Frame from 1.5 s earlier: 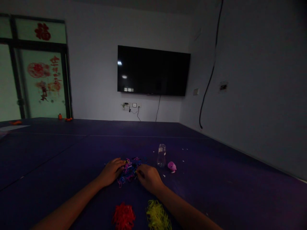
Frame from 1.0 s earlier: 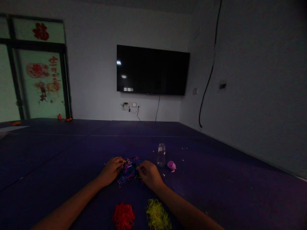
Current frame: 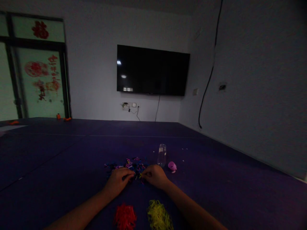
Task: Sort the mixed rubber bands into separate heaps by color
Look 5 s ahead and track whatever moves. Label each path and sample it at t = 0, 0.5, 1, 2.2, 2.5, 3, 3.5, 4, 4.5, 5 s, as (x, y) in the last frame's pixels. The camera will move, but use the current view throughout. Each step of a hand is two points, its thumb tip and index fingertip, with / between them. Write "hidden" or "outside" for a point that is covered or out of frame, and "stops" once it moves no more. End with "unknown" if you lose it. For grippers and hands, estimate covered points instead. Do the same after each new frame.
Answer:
yellow rubber band: (140, 176) (141, 167) (135, 174) hidden hidden hidden hidden hidden hidden hidden
left hand: (133, 175)/(137, 176) (133, 174)/(136, 174) (136, 175)/(139, 174) (158, 210)/(164, 207) (135, 177)/(137, 176) (131, 176)/(134, 176) (129, 175)/(131, 178) (151, 200)/(158, 205) (127, 167)/(132, 163) (127, 170)/(130, 166)
right hand: (143, 177)/(141, 177) (141, 169)/(141, 171) (137, 176)/(135, 177) (144, 163)/(140, 163) (143, 162)/(140, 165) (143, 164)/(140, 166) stops

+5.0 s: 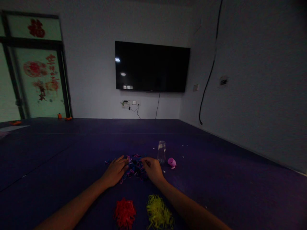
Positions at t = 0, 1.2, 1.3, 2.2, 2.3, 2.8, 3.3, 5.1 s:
left hand: (128, 167)/(131, 163) (129, 166)/(131, 161) (130, 165)/(131, 161) (131, 165)/(132, 160) (132, 164)/(132, 159) (139, 169)/(142, 173) (166, 226)/(171, 221) outside

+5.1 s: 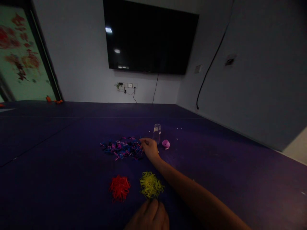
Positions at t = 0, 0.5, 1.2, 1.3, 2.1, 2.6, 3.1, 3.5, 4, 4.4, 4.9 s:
mixed blue, pink and purple rubber band pile: (123, 148) (123, 148) (126, 148) (126, 148) (126, 147) (126, 148) (116, 147) (122, 146) (121, 145) (118, 145) (118, 145)
left hand: (163, 216)/(164, 211) (168, 209)/(172, 199) (117, 147)/(117, 148) (120, 146)/(120, 149) (125, 155)/(128, 154) (117, 149)/(123, 150) (132, 166)/(140, 162) (129, 156)/(131, 154) (128, 156)/(133, 152) (127, 154)/(129, 152) (119, 152)/(123, 152)
right hand: (141, 140)/(138, 142) (145, 136)/(141, 139) (143, 143)/(142, 147) (144, 147)/(140, 148) (141, 147)/(140, 148) (146, 144)/(143, 143) (142, 146)/(142, 148) (148, 141)/(147, 146) (144, 143)/(142, 145) (146, 144)/(143, 145) (143, 144)/(140, 147)

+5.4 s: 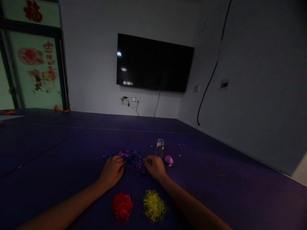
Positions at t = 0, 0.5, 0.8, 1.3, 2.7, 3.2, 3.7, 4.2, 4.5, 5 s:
small bunch of blue rubber bands: hidden hidden hidden (141, 157) (136, 165) stops
left hand: (123, 166)/(125, 170) (128, 170)/(131, 171) (128, 170)/(131, 171) (130, 164)/(132, 164) (135, 168)/(135, 163) (135, 165)/(136, 164) (136, 165)/(134, 166) (134, 164)/(134, 166) (133, 165)/(134, 167) (134, 164)/(135, 164)
right hand: (146, 161)/(146, 165) (144, 166)/(144, 167) (144, 166)/(142, 168) (142, 158)/(141, 160) (138, 167)/(136, 166) (139, 167)/(135, 167) (139, 167)/(135, 167) (137, 166)/(134, 168) stops

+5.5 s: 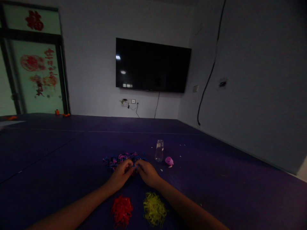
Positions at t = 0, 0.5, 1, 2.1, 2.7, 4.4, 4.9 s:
small bunch of blue rubber bands: (135, 167) (136, 168) (135, 166) (136, 166) (135, 168) (139, 163) (145, 158)
left hand: (136, 168)/(133, 170) (133, 168)/(132, 171) (133, 167)/(132, 170) (134, 167)/(135, 169) (133, 170)/(134, 172) (135, 172)/(140, 168) (138, 179)/(146, 178)
right hand: (139, 169)/(135, 170) (136, 168)/(135, 170) (136, 170)/(135, 169) (138, 169)/(135, 169) (137, 171)/(134, 171) (140, 167)/(138, 169) (145, 157)/(142, 160)

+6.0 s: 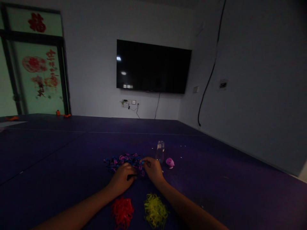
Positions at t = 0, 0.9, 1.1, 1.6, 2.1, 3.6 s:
small bunch of blue rubber bands: (142, 162) (140, 166) (138, 169) (137, 170) (137, 168) (139, 166)
left hand: (135, 178)/(139, 178) (132, 169)/(134, 172) (132, 164)/(133, 170) (134, 167)/(133, 171) (134, 168)/(133, 172) (136, 171)/(138, 175)
right hand: (143, 162)/(140, 163) (138, 166)/(136, 166) (136, 170)/(133, 166) (137, 171)/(134, 170) (138, 171)/(135, 169) (140, 168)/(136, 168)

